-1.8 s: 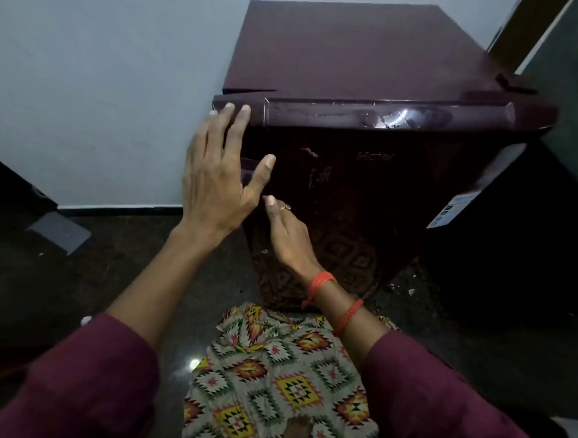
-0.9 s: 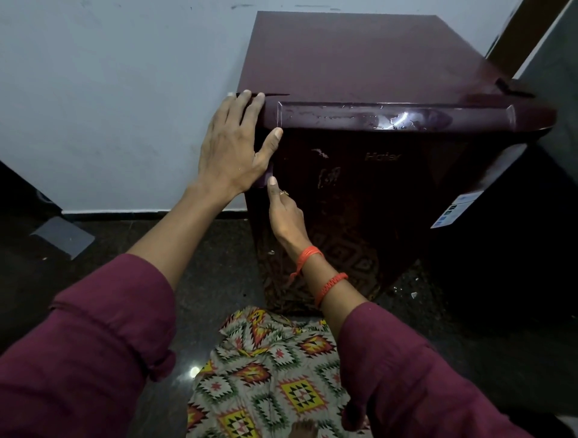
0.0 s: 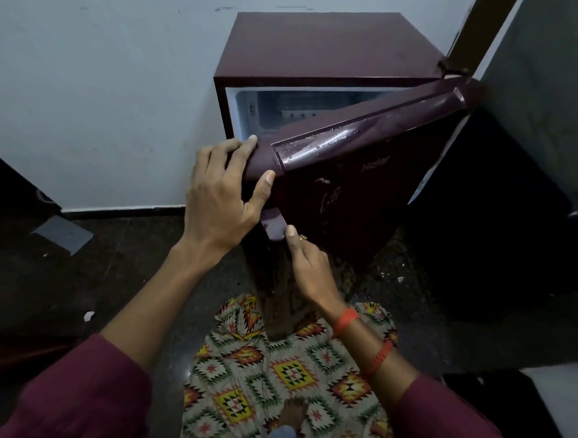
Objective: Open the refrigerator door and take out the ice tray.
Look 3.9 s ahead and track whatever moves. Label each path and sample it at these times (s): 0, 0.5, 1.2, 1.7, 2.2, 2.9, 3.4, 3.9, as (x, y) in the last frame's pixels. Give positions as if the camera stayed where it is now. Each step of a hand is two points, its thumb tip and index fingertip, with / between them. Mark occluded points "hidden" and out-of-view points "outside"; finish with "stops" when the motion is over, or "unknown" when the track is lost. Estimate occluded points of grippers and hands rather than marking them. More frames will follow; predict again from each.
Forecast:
maroon refrigerator door: (348, 203) (400, 246) (482, 270) (524, 264) (525, 255) (531, 243) (537, 251) (537, 251)
left hand: (267, 171)/(246, 138) (408, 316)/(389, 255) outside outside outside outside outside (388, 242)/(377, 212)
right hand: (289, 228)/(283, 254) (442, 318)/(405, 333) outside outside outside outside outside (482, 265)/(478, 258)

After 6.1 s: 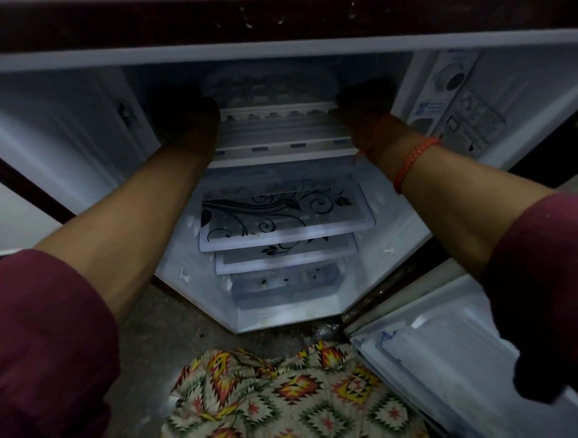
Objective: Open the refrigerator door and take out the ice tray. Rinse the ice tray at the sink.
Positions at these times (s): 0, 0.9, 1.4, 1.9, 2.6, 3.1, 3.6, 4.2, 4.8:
white plastic ice tray: hidden (284, 120) (299, 188) (341, 284) outside outside outside hidden hidden

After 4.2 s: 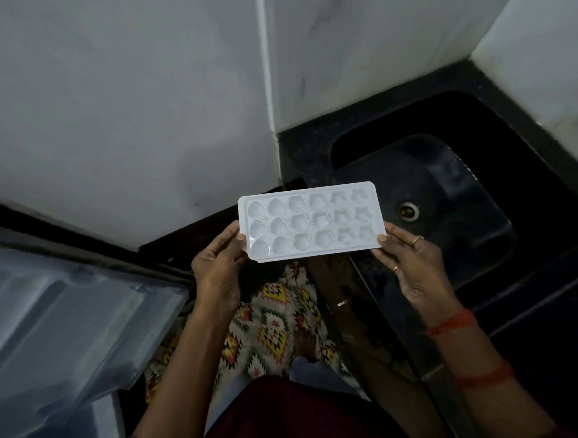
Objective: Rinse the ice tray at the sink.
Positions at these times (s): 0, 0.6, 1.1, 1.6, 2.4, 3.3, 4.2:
white plastic ice tray: (312, 221) (388, 187) (411, 174) (428, 181) (458, 181) (467, 168) (480, 152)
left hand: (247, 239)/(241, 228) (328, 176)/(331, 165) (363, 144)/(367, 138) (388, 143)/(392, 143) (424, 135)/(419, 146) (426, 134)/(428, 131) (448, 105)/(450, 119)
right hand: (378, 238)/(379, 225) (443, 226)/(448, 219) (449, 221)/(454, 222) (474, 224)/(476, 219) (529, 208)/(510, 222) (496, 212)/(509, 210) outside

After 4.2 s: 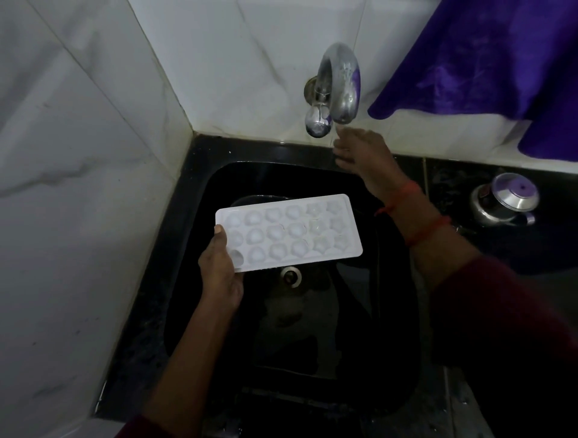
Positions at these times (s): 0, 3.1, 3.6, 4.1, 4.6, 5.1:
white plastic ice tray: (289, 232) (349, 226) (323, 224) (288, 229) (277, 235) (281, 250)
left hand: (223, 225)/(238, 227) (296, 210)/(302, 215) (265, 214)/(276, 218) (232, 222)/(243, 225) (218, 233)/(231, 235) (219, 246)/(233, 248)

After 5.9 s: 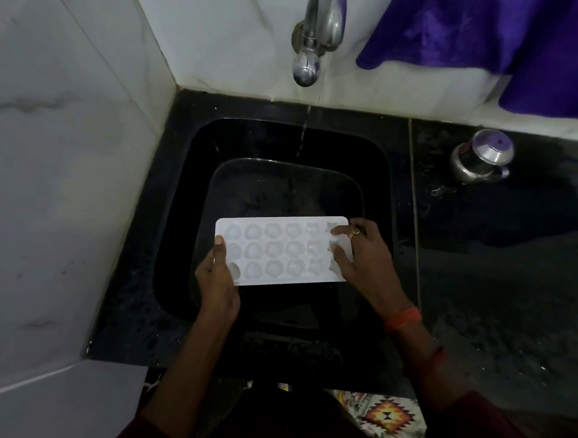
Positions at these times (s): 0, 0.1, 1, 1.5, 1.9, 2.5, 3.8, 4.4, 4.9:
white plastic ice tray: (284, 250) (285, 253) (276, 261) (274, 261) (275, 261) (276, 261) (276, 263) (276, 261) (277, 258)
left hand: (223, 237)/(236, 240) (222, 239)/(235, 242) (212, 247)/(227, 249) (210, 244)/(225, 247) (211, 247)/(226, 248) (212, 246)/(227, 249) (211, 248)/(226, 250) (210, 244)/(225, 247) (211, 242)/(227, 245)
right hand: (333, 247)/(334, 232) (335, 247)/(334, 233) (328, 254)/(329, 239) (327, 254)/(327, 235) (328, 253)/(333, 238) (328, 253)/(337, 241) (327, 257)/(330, 242) (326, 256)/(330, 241) (321, 259)/(329, 247)

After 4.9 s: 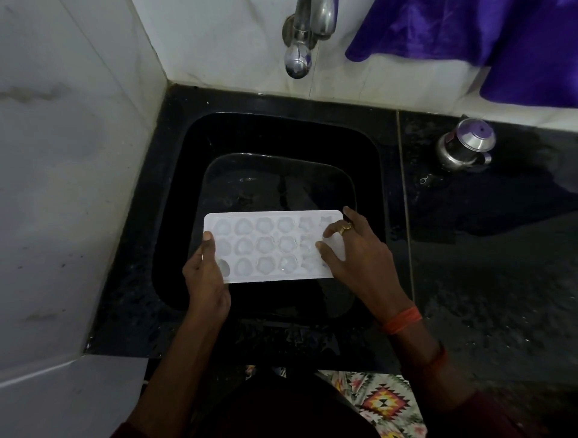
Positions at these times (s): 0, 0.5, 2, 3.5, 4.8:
right hand: (318, 244)/(326, 234) (311, 254)/(323, 238) (312, 265)/(330, 252) (309, 265)/(328, 248) (310, 284)/(328, 266)

